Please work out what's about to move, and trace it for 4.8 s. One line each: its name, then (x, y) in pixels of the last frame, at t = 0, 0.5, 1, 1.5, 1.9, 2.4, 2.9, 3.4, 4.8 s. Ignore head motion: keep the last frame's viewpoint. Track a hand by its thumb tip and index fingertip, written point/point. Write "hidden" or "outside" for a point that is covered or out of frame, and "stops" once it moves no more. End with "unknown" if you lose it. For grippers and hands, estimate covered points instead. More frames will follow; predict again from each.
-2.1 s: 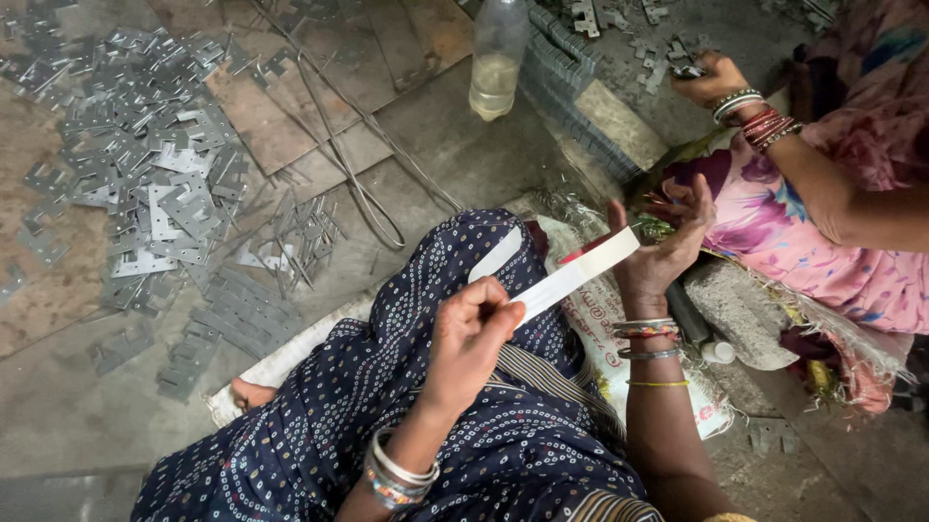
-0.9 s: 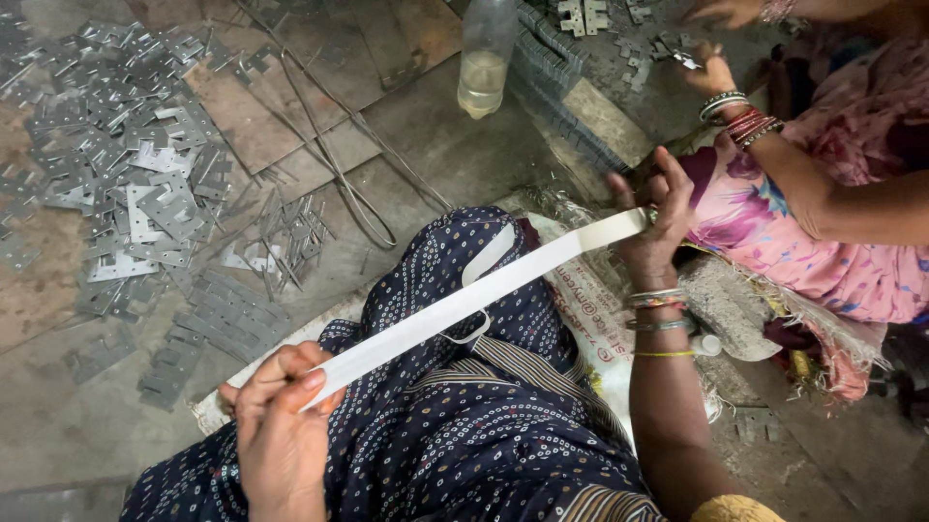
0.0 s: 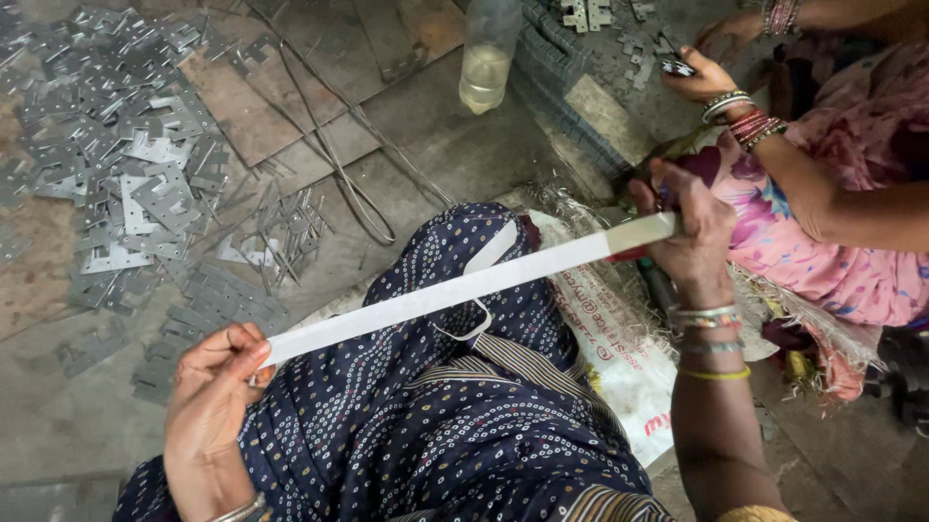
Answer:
roll of white tape with red core: (639, 236) (502, 333) (400, 379) (432, 339) (410, 344) (407, 356) (588, 233) (593, 233) (617, 269)
long white tape strip: (436, 297) (278, 445) outside outside outside outside (219, 471) (383, 338) (686, 272)
left hand: (261, 348)/(255, 358) (165, 498)/(163, 504) (313, 422)/(288, 394) (399, 359)/(401, 362) (370, 360)/(369, 362) (329, 342)/(346, 348) (421, 276)/(421, 266) (447, 271)/(447, 251) (617, 259)/(595, 269)
right hand: (635, 186)/(663, 177) (492, 323)/(502, 300) (391, 357)/(362, 346) (434, 340)/(396, 313) (405, 367)/(409, 362) (403, 398)/(430, 399) (585, 229)/(601, 253) (585, 233)/(611, 256) (634, 244)/(640, 274)

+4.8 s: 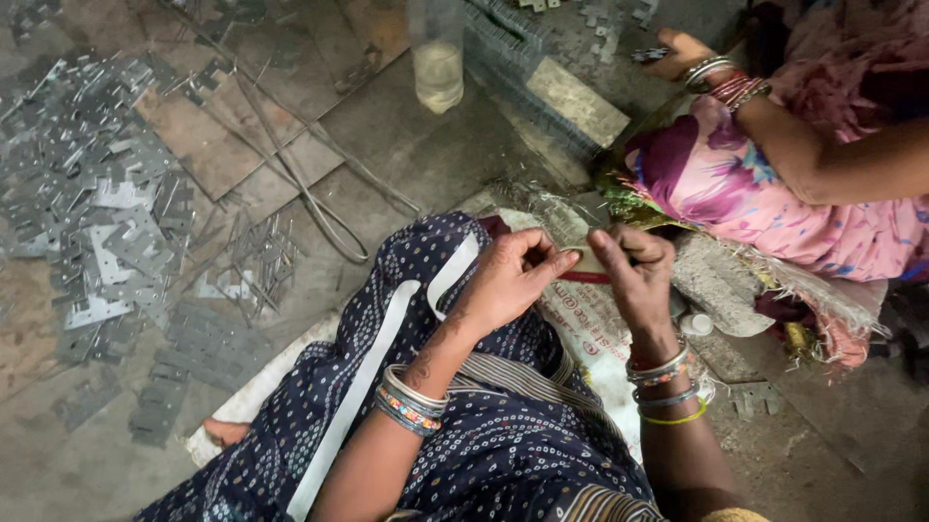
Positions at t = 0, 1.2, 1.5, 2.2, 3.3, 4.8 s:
roll of white tape with red core: (584, 264) (673, 237) (681, 236) (704, 248) (741, 253) outside
long white tape strip: hidden (586, 223) (577, 224) (552, 212) (531, 195) (690, 171)
left hand: (575, 257)/(557, 269) (525, 211)/(515, 229) (510, 207)/(506, 220) (428, 173)/(416, 183) (355, 144)/(344, 145) (453, 126)/(453, 133)
right hand: (597, 237)/(608, 266) (704, 192)/(737, 177) (704, 197)/(719, 171) (724, 210)/(758, 187) (763, 214)/(820, 195) outside

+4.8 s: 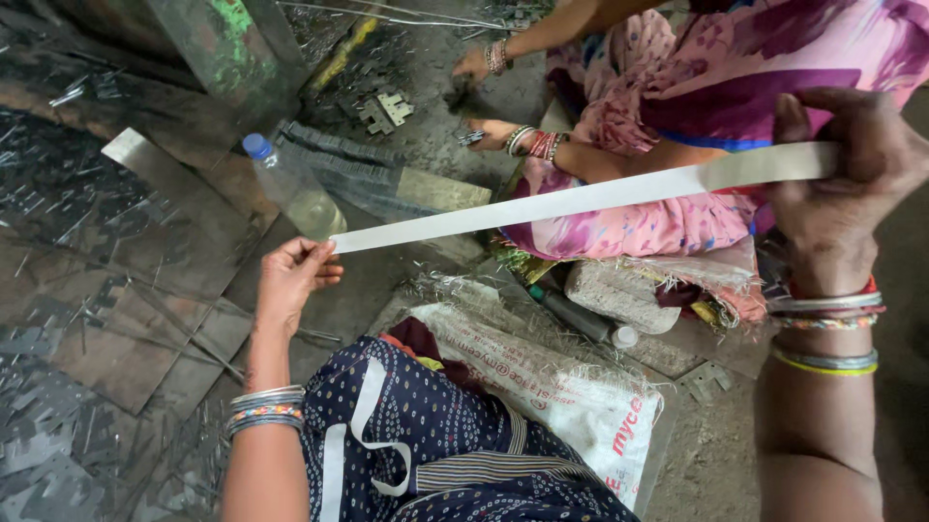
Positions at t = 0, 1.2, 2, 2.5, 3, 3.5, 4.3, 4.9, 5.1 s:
roll of white tape with red core: (769, 165) (667, 231) (669, 235) (673, 244) (687, 191) (730, 178) (669, 234) (586, 274) (617, 275)
long white tape strip: (520, 210) (423, 244) (374, 218) (413, 236) (458, 238) (510, 252) (500, 320) (483, 333) (482, 334)
left hand: (328, 245)/(331, 251) (225, 250)/(210, 265) (118, 216)/(113, 239) (189, 231)/(192, 242) (293, 274)/(275, 286) (326, 254)/(294, 240) (601, 237)/(599, 227) (568, 264)/(554, 256) (561, 256)/(550, 253)
right hand: (798, 130)/(806, 124) (658, 216)/(679, 200) (667, 217)/(650, 195) (674, 230)/(661, 205) (677, 193)/(693, 172) (681, 187)/(715, 163) (664, 257)/(669, 221) (566, 273)/(571, 263) (565, 271)/(575, 259)

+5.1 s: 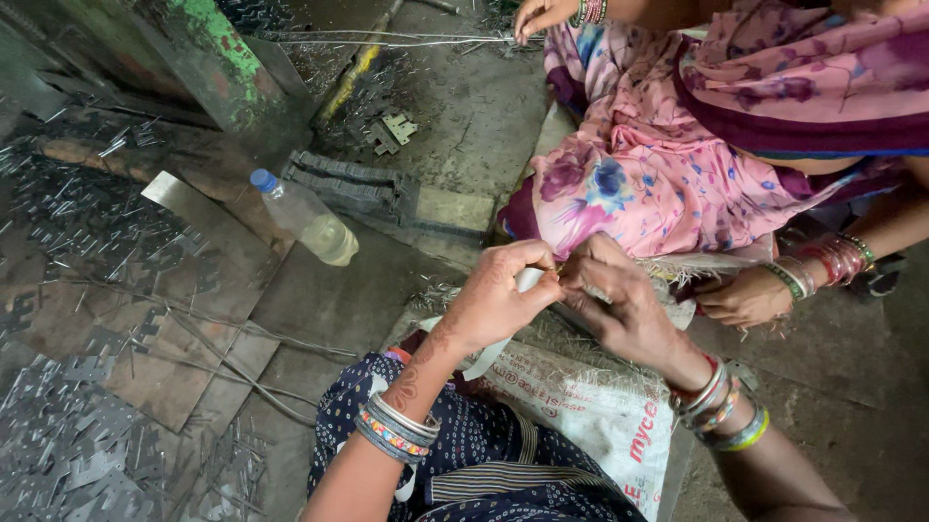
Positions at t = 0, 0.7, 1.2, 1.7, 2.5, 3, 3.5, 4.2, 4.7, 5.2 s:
roll of white tape with red core: (613, 298) (738, 301) (691, 252) (646, 213) (544, 223) (504, 291) (382, 395) (253, 506) outside outside
long white tape strip: (486, 358) (518, 333) (513, 315) (516, 307) stops
short piece of white tape: hidden hidden hidden hidden (700, 194) (675, 254) (478, 304) (344, 403) (292, 499) (297, 480)
left hand: (556, 281)/(544, 278) (567, 240)/(571, 224) (560, 234)/(563, 209) (579, 187)/(566, 147) (513, 241)/(503, 220) (482, 299)/(458, 287) (341, 421)/(328, 389) outside/(201, 509) outside/(308, 506) outside
right hand: (561, 295)/(569, 283) (788, 268)/(787, 278) (748, 214)/(737, 210) (707, 168)/(686, 164) (785, 178)/(790, 154) (773, 233)/(761, 226) (528, 244)/(512, 239) (389, 356)/(390, 344) (281, 521)/(267, 507) (324, 430)/(318, 413)

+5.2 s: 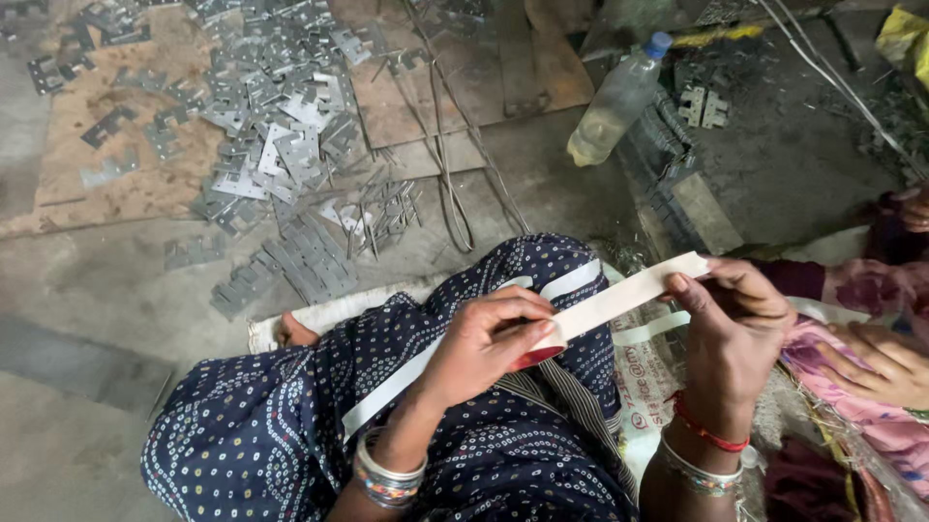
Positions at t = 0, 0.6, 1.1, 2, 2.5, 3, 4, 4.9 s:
roll of white tape with red core: (531, 345) (427, 390) (420, 402) (410, 422) (453, 384) (496, 345) (636, 419) (636, 419)
short piece of white tape: (639, 289) (487, 366) (451, 399) (464, 426) (409, 379) (506, 330) (717, 317) (726, 295)
left hand: (551, 327)/(557, 324) (466, 381)/(464, 371) (471, 415)/(457, 398) (465, 427)/(453, 437) (396, 370)/(406, 377) (486, 318)/(493, 306) (696, 313)/(701, 296) (704, 301)/(705, 282)
right hand: (683, 279)/(703, 265) (501, 376)/(485, 354) (474, 398)/(469, 388) (473, 439)/(464, 428) (488, 358)/(489, 360) (507, 403)/(507, 390) (743, 305)/(727, 299) (731, 317)/(742, 304)

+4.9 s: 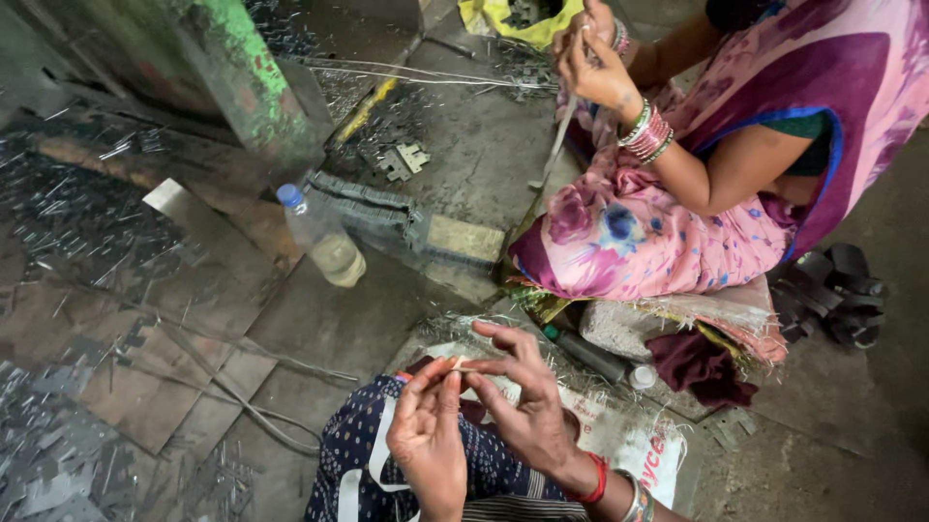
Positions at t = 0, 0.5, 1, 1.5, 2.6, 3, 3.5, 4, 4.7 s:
short piece of white tape: (459, 364) (465, 362) (456, 369) (432, 395) (416, 446) (408, 452) (405, 447) (412, 451) (379, 451)
left hand: (453, 380)/(443, 362) (452, 394)/(449, 383) (450, 400)/(444, 397) (434, 429)/(434, 399) (414, 464)/(413, 444) (411, 466)/(402, 442) (400, 464)/(392, 440) (402, 473)/(400, 447) (359, 475)/(346, 464)
right hand: (473, 382)/(469, 367) (473, 401)/(462, 385) (463, 408)/(454, 402) (447, 416)/(437, 427) (431, 443)/(416, 458) (429, 444)/(410, 452) (416, 458)/(396, 447) (412, 453)/(407, 452) (405, 448)/(390, 446)

